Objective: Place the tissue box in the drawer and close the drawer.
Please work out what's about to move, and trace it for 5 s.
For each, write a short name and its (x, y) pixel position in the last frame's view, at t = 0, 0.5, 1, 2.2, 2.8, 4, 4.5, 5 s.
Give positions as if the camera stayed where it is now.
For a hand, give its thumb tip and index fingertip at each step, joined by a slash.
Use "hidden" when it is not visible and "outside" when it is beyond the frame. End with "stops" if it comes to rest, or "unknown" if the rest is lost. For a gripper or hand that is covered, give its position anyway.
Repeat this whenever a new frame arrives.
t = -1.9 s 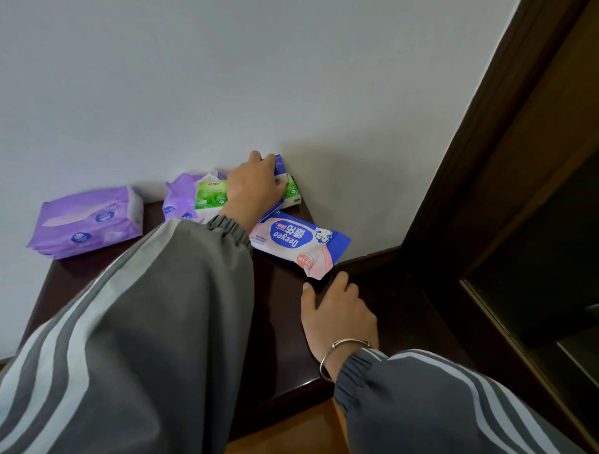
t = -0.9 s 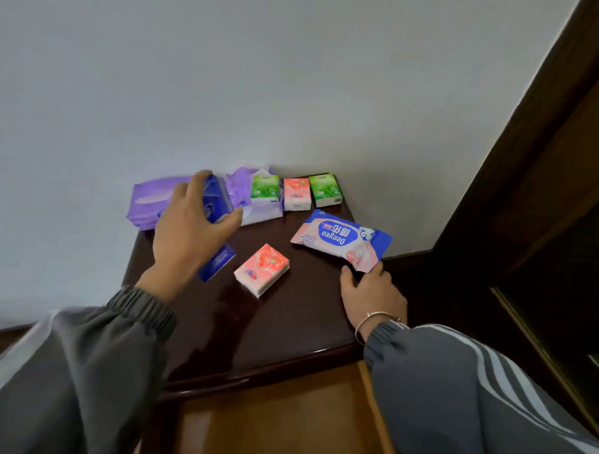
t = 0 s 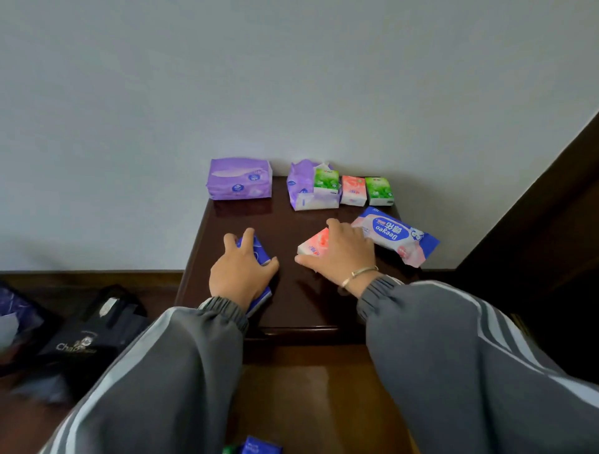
blue pocket tissue packs: (259, 271) (264, 267) (266, 266) (167, 436) outside (334, 442) (328, 441) (328, 442)
pink pocket tissue pack: (318, 245) (364, 180) (354, 181) outside outside stops
pink pocket tissue pack: (353, 190) (353, 190) (348, 193) outside hidden hidden hidden hidden
left hand: (276, 256)/(250, 231) (277, 251)/(249, 225) (277, 249)/(251, 225) (183, 427)/(137, 379) outside/(267, 430) outside/(175, 438) outside outside
right hand: (298, 257)/(329, 226) (358, 202)/(364, 169) (354, 204)/(357, 170) outside/(298, 436) (258, 449)/(258, 444) outside/(343, 448) outside outside/(337, 434)

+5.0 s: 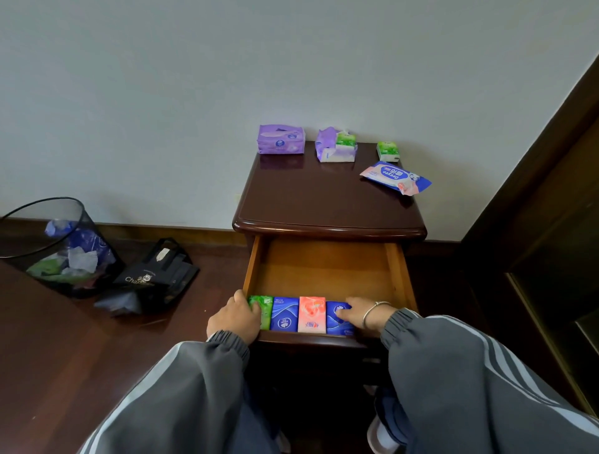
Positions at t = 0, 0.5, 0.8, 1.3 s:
left hand: (253, 297)/(244, 303) (254, 297)/(246, 304) (255, 271)/(243, 267) (330, 172)/(329, 159)
right hand: (337, 311)/(346, 305) (313, 307)/(313, 292) (379, 232)/(376, 224) (373, 190)/(387, 172)

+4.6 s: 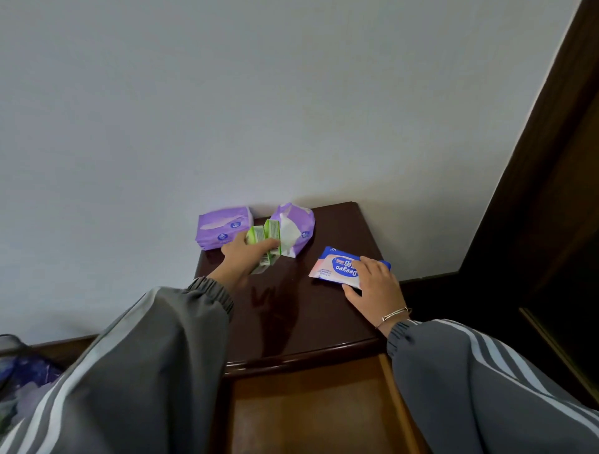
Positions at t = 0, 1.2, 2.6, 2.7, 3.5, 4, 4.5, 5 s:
green pocket tissue pack: (256, 240) (251, 272) outside outside outside (245, 431) (236, 435) (228, 442)
green pocket tissue pack: (271, 235) (261, 257) outside outside outside (260, 408) hidden hidden
blue and pink wet wipes pack: (348, 268) (354, 267) (372, 428) (384, 443) stops
left hand: (281, 241)/(265, 239) (274, 271)/(245, 250) outside/(245, 437) outside/(265, 438) outside/(257, 434) outside outside outside
right hand: (342, 284)/(354, 262) (346, 279)/(359, 263) outside outside outside (253, 423)/(259, 391) (237, 417)/(239, 402) (241, 444)/(239, 419)

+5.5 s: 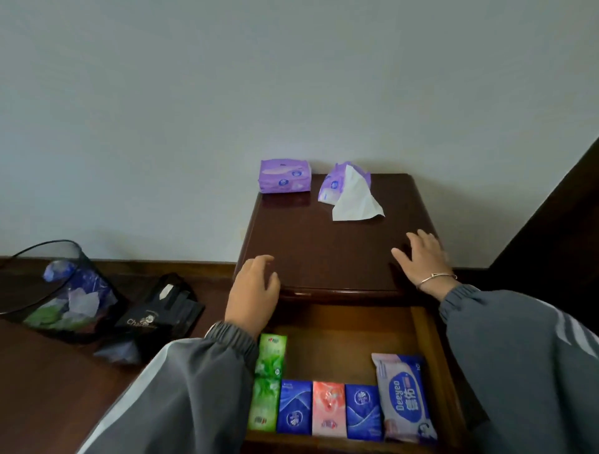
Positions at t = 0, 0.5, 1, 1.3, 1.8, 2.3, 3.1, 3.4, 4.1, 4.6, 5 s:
purple soft tissue pack: (285, 176) (286, 173) (278, 194) (279, 212) (279, 211) (305, 291) (316, 331) (316, 333) (314, 340) (319, 349) (319, 349)
purple soft tissue pack with protruding tissue: (344, 184) (344, 184) (344, 184) (344, 184) (342, 197) (383, 298) (373, 336) (370, 338) (363, 343) (375, 354) (375, 354)
left hand: (273, 273)/(271, 258) (297, 190)/(294, 166) (287, 206)/(276, 207) (291, 235)/(281, 229) (286, 231)/(284, 230) (307, 333)/(310, 325) (341, 355)/(331, 340) (322, 355)/(319, 330) (325, 375)/(319, 357) outside/(290, 371) outside/(260, 359)
right hand: (394, 249)/(410, 235) (386, 248)/(402, 230) (386, 249)/(400, 231) (359, 224)/(368, 207) (335, 212)/(342, 211) (404, 335)/(398, 323) (365, 362)/(362, 347) (397, 346)/(393, 324) (372, 343)/(377, 335) outside/(420, 366) outside/(442, 353)

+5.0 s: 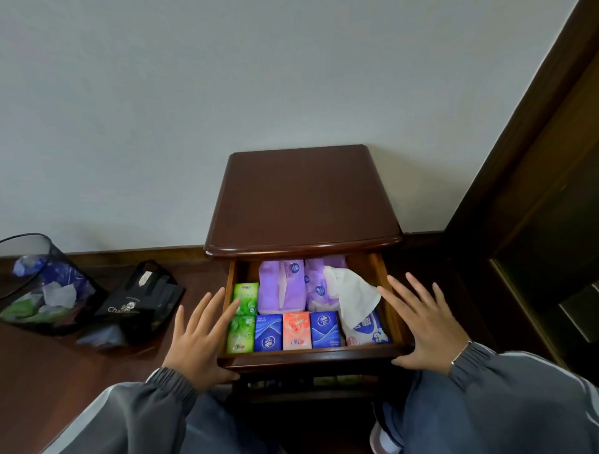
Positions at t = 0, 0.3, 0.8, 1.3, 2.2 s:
upper wooden drawer: (311, 309) (309, 281) (310, 267) (307, 263) (307, 263)
lower wooden drawer: (314, 389) (314, 389) (314, 389) (314, 389) (300, 295)
left hand: (234, 403)/(234, 309) (246, 317)/(232, 247) (241, 274)/(236, 241) (249, 362)/(251, 362) (241, 321)/(269, 326)
right hand: (389, 364)/(384, 283) (372, 299)/(385, 231) (368, 265)/(377, 231) (368, 353)/(366, 352) (389, 309)/(359, 323)

